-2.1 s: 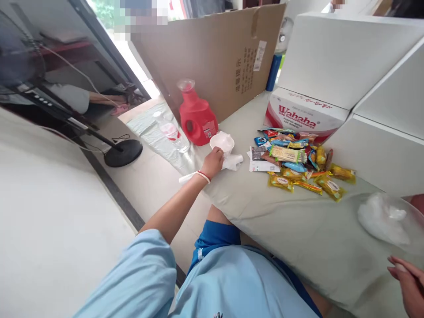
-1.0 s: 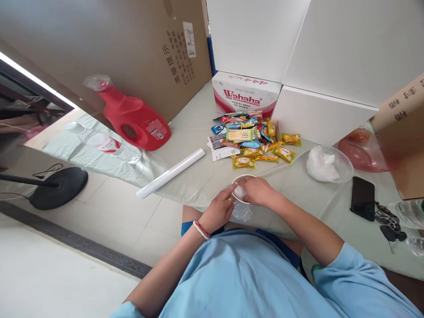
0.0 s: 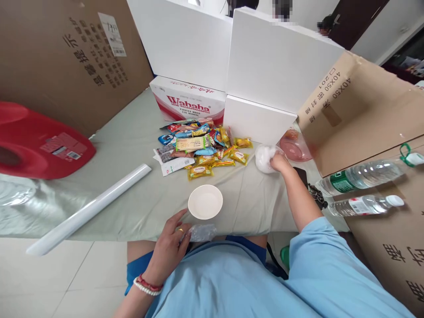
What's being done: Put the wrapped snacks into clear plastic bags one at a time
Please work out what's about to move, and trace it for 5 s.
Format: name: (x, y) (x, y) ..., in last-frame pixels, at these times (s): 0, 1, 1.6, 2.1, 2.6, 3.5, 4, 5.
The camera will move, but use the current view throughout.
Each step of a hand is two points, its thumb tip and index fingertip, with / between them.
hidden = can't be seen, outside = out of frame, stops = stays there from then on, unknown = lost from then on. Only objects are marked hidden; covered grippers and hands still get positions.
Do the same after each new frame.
white paper bowl: (205, 202) (322, 152) hidden hidden hidden hidden hidden hidden
wad of crumpled plastic film: (269, 156) (279, 157) stops
clear plastic sheet: (202, 233) (207, 229) (201, 222) (220, 210) (221, 209) (216, 205) (218, 202) (226, 201)
left hand: (189, 230)/(192, 229) (195, 226)/(197, 228) (189, 223)/(189, 228) (209, 213)/(213, 218) (207, 209)/(206, 214) (177, 210)/(175, 214) (184, 207)/(181, 212) (199, 200)/(192, 205)
right hand: (270, 159)/(275, 154) (311, 173)/(311, 170) unknown

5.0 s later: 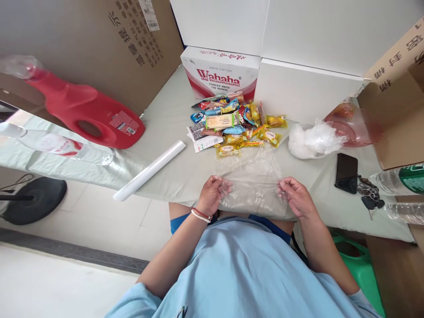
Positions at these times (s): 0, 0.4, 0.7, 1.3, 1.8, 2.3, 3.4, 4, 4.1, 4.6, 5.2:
clear plastic sheet: (252, 183) (250, 179) (255, 184) (251, 179) (249, 186) (251, 181) (247, 192) stops
green-edged cracker packet: (222, 121) (222, 121) (222, 121) (222, 121) (222, 121) (222, 121) (222, 121) (224, 122) (223, 122) (223, 114) (247, 182)
left hand: (226, 178)/(220, 182) (222, 181)/(215, 179) (222, 188)/(218, 178) (222, 174)/(221, 177) (227, 183)/(223, 174) (214, 183)/(219, 186) (236, 186)/(233, 170) (235, 186)/(233, 171) (235, 186)/(233, 171) (234, 185)/(233, 171) (230, 181)/(231, 167)
right hand: (279, 183)/(280, 187) (280, 184)/(282, 188) (289, 181)/(289, 179) (259, 220)/(254, 213) (245, 176)/(239, 168) (235, 204)/(224, 197) (225, 136)/(221, 130) (225, 131)/(223, 118) (221, 131)/(221, 118) (220, 121)/(221, 112) (243, 188)/(243, 172)

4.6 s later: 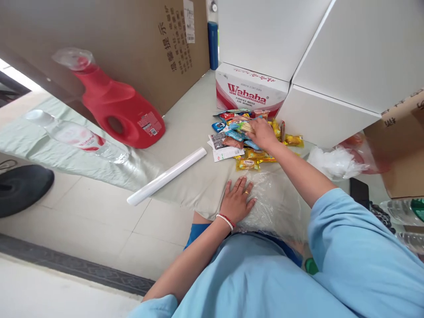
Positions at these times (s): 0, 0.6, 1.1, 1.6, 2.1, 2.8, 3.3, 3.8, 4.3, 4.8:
clear plastic sheet: (270, 205) (270, 205) (270, 205) (270, 205) (270, 205) (270, 205) (266, 211) (268, 194) (275, 197) (269, 196)
green-edged cracker packet: (250, 128) (267, 197) (267, 196) (266, 197) (268, 195) (268, 197) (274, 199) (274, 199) (274, 200) (268, 198)
left hand: (255, 199)/(252, 184) (250, 195)/(250, 180) (252, 195)/(250, 181) (252, 195)/(250, 181) (252, 195)/(250, 180) (252, 195)/(251, 180) (228, 225)/(247, 211) (236, 185)/(235, 186) (264, 201)/(270, 197) (266, 198)/(266, 199)
right hand: (247, 134)/(247, 126) (264, 202)/(263, 187) (266, 204)/(266, 185) (265, 203)/(261, 188) (269, 203)/(266, 187) (266, 204)/(264, 189) (289, 254)/(282, 225) (299, 199)/(295, 200) (275, 180)/(276, 167) (275, 197)/(265, 191)

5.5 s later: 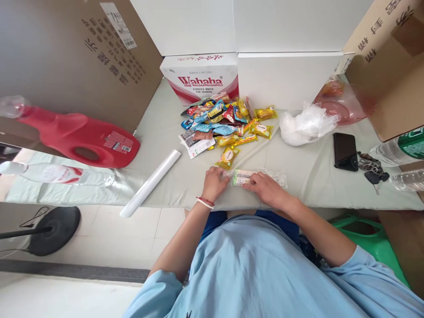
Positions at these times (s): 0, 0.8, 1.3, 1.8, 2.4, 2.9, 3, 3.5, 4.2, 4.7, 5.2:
clear plastic sheet: (253, 178) (264, 180) (253, 177) (243, 175) (269, 183) (367, 92) (350, 94) (335, 109) (333, 113) stops
green-edged cracker packet: (246, 178) (251, 179) (250, 176) (243, 175) (269, 183) (367, 92) (350, 94) (334, 108) (333, 113) stops
left hand: (229, 177)/(225, 177) (250, 193)/(254, 177) (251, 193)/(256, 179) (240, 179)/(238, 176) (278, 205)/(287, 198) (223, 189)/(225, 180) (223, 190)/(225, 181) (223, 190)/(226, 181) (247, 186)/(246, 187) (232, 194)/(234, 192) (233, 188)/(238, 191)
right hand: (248, 189)/(241, 186) (284, 176)/(285, 170) (261, 172)/(262, 173) (248, 173)/(246, 174) (277, 185)/(277, 185) (376, 86)/(382, 88) (357, 80)/(360, 86) (336, 109)/(336, 103) (246, 189)/(247, 189) (258, 183)/(261, 182) (261, 179)/(265, 179)

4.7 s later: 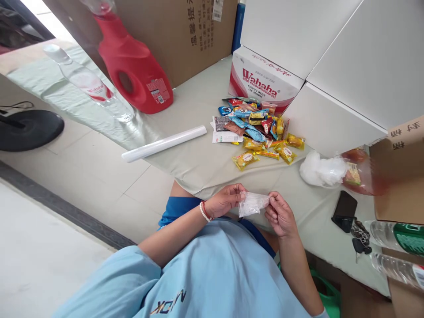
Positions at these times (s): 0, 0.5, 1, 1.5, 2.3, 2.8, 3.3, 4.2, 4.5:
clear plastic sheet: (253, 204) (256, 204) (257, 200) (259, 192) (259, 193) (269, 203) (270, 205) (273, 211) (284, 198)
left hand: (246, 196)/(244, 195) (248, 191)/(247, 196) (249, 202)/(252, 189) (247, 186)/(240, 189) (256, 196)/(249, 196) (255, 196)/(248, 195) (257, 190)/(247, 195) (262, 216)/(255, 201) (258, 188)/(251, 193)
right hand: (270, 198)/(270, 199) (274, 196)/(274, 198) (275, 196)/(276, 197) (284, 202)/(286, 202) (252, 207)/(256, 197) (288, 201)/(288, 200) (295, 205)/(295, 205) (298, 203)/(297, 206) (327, 197)/(326, 190)

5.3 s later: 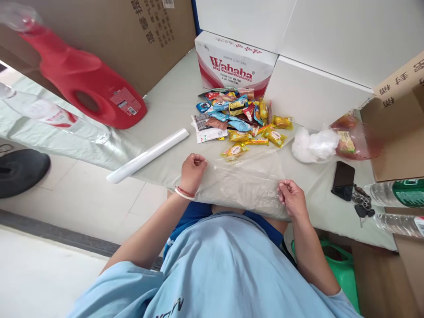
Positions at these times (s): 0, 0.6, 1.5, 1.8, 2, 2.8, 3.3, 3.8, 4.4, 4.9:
clear plastic sheet: (246, 181) (261, 187) (261, 188) (243, 186) (245, 187) (238, 190) stops
white snack sachet: (211, 135) (211, 135) (211, 135) (211, 135) (211, 135) (211, 135) (203, 134) (243, 172) (241, 179) (241, 179)
white and grey snack sachet: (203, 123) (203, 123) (203, 123) (203, 123) (203, 123) (203, 123) (203, 123) (203, 123) (196, 123) (217, 104)
left hand: (209, 162)/(204, 161) (235, 192)/(239, 172) (235, 192)/(240, 177) (229, 185)/(232, 171) (237, 184)/(242, 172) (227, 181)/(225, 166) stops
right hand: (279, 181)/(280, 184) (296, 190)/(296, 188) (226, 197)/(222, 194) (251, 181)/(254, 168) (247, 181)/(248, 167) (249, 141)/(246, 130) (212, 131)/(211, 133) (255, 181)/(249, 175) (204, 129)/(193, 117) (215, 101)/(218, 88)

